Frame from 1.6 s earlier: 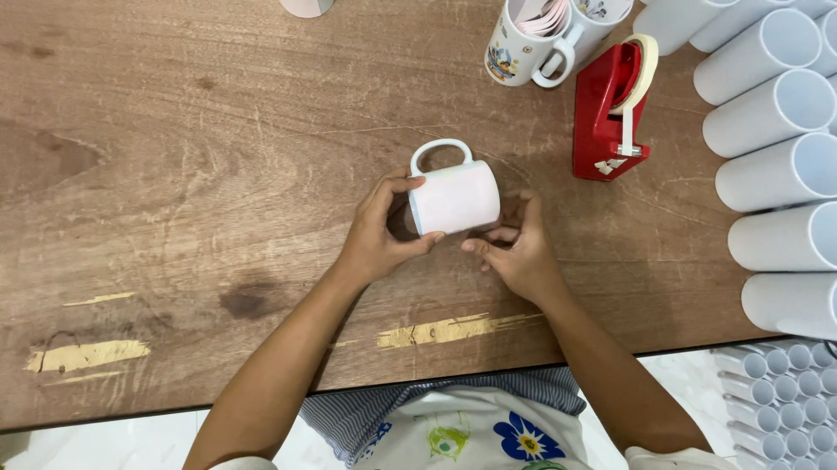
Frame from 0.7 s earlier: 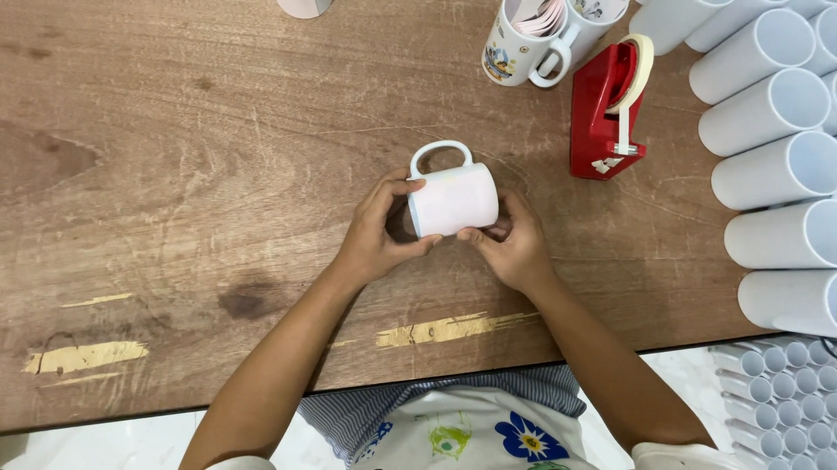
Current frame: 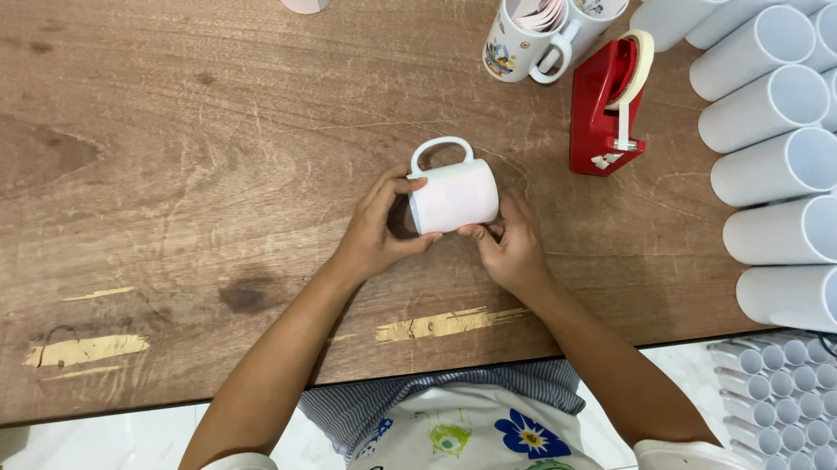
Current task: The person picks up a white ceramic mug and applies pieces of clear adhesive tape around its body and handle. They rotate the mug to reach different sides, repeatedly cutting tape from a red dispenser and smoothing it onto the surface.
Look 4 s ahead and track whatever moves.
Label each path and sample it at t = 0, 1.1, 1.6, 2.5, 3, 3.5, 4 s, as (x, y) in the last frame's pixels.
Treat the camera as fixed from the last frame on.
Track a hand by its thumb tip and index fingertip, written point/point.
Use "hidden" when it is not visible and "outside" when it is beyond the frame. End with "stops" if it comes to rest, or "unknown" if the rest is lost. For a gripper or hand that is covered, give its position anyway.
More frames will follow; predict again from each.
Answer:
white ceramic mug: (452, 196) (452, 195) (452, 196) (449, 195) (448, 193) (450, 212) (446, 224)
left hand: (437, 236)/(421, 185) (437, 234)/(420, 181) (436, 233)/(419, 181) (438, 232)/(402, 165) (431, 244)/(412, 215) (433, 262)/(416, 255) (420, 258)/(386, 209)
right hand: (460, 222)/(482, 195) (472, 219)/(480, 194) (458, 230)/(483, 196) (459, 227)/(480, 196) (470, 224)/(478, 195) (483, 252)/(503, 214) (468, 247)/(479, 203)

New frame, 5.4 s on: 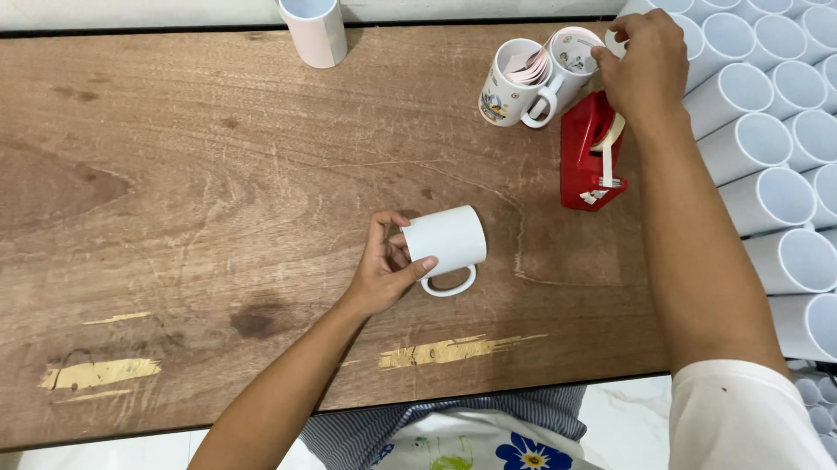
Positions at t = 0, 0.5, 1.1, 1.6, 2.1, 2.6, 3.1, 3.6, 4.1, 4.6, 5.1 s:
pale pink transfer paper sheet: (578, 52) (579, 45) (626, 35) (444, 225) (429, 234) (432, 240) stops
left hand: (433, 262)/(407, 229) (434, 262)/(409, 224) (436, 263)/(410, 223) (425, 268)/(399, 212) (429, 270)/(405, 212) (432, 270)/(413, 220) (439, 274)/(410, 216) (437, 275)/(414, 225) stops
right hand: (596, 48)/(615, 36) (616, 39)/(607, 36) (652, 16)/(653, 16) (456, 245)/(440, 234) (434, 263)/(430, 260) (452, 251)/(454, 217) (456, 261)/(455, 216) stops

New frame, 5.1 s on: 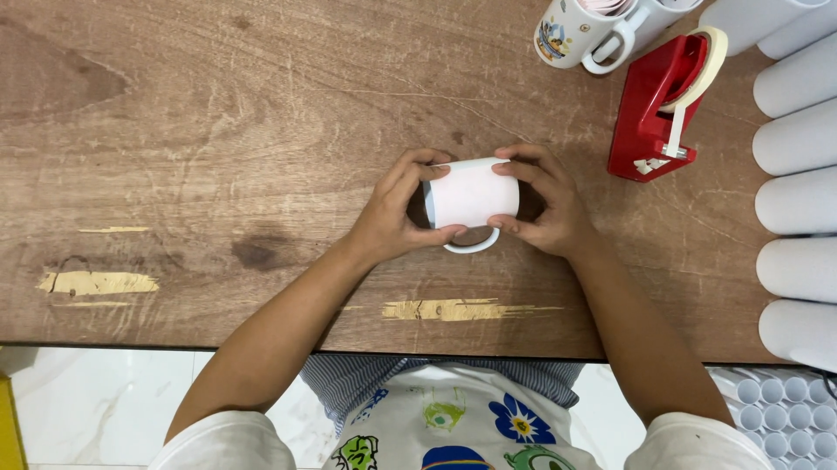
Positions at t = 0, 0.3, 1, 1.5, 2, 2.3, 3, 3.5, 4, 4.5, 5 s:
right hand: (486, 221)/(495, 169) (488, 220)/(495, 168) (488, 221)/(495, 169) (488, 221)/(495, 169) (497, 223)/(506, 161) (503, 216)/(512, 162) (501, 219)/(507, 171) (502, 218)/(507, 171) (719, 130)/(711, 134) (685, 129)/(675, 140) (709, 127)/(696, 132)

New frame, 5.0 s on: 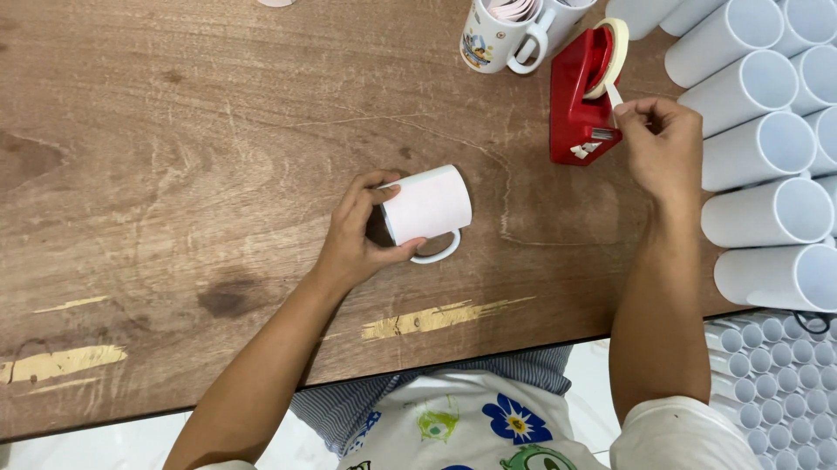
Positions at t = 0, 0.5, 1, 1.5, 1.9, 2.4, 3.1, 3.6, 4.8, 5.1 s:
small piece of tape: (616, 101) (617, 116) (604, 141) (599, 157) (581, 154) (459, 145) (436, 161) (435, 164) (414, 182) (414, 185)
right hand: (623, 110)/(613, 115) (622, 117)/(650, 102) (607, 140)/(644, 134) (597, 162)/(625, 144) (578, 156)/(586, 136) (462, 144)/(467, 138) (440, 209)/(437, 159) (443, 212)/(439, 162) (410, 189)/(413, 180) (414, 192)/(412, 161)

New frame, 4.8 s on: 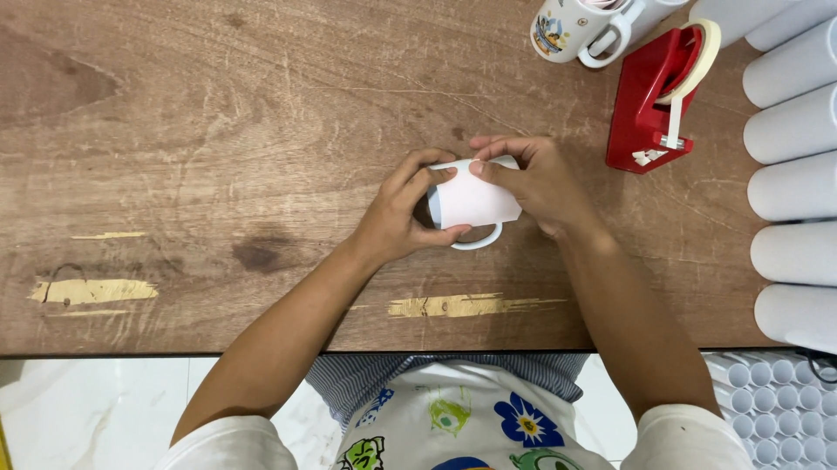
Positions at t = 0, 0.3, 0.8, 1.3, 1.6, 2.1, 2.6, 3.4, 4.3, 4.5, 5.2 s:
right hand: (471, 168)/(474, 160) (473, 172)/(474, 139) (468, 169)/(475, 137) (478, 157)/(471, 134) (470, 231)/(471, 161) (468, 221)/(475, 163) (464, 227)/(483, 167) (488, 228)/(511, 169) (494, 211)/(504, 163) (494, 210)/(503, 162) (532, 216)/(538, 153)

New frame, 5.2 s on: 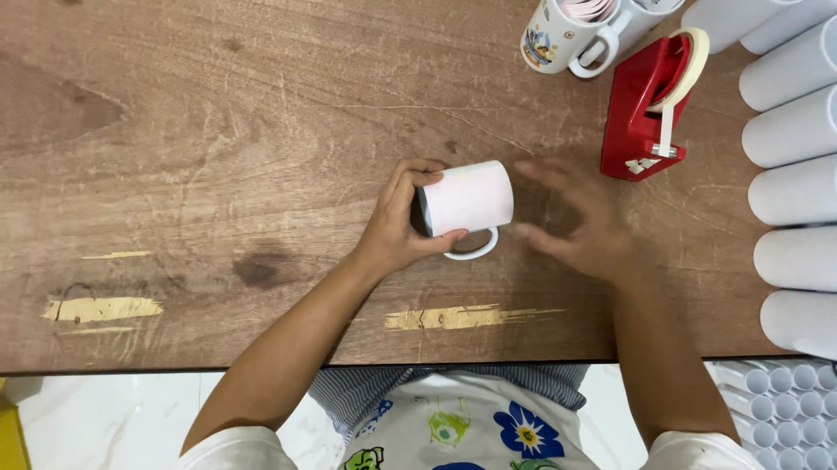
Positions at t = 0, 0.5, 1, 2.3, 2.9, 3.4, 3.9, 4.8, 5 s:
small piece of tape: hidden (666, 129) (681, 123) (601, 187) (506, 224) (475, 228) stops
right hand: (521, 229)/(522, 167) (666, 128)/(658, 144) (685, 124)/(688, 119) (596, 187)/(604, 176) (515, 223)/(521, 217) (478, 227)/(522, 214) (477, 224)/(521, 213) (481, 220)/(534, 180) (484, 226)/(530, 188)

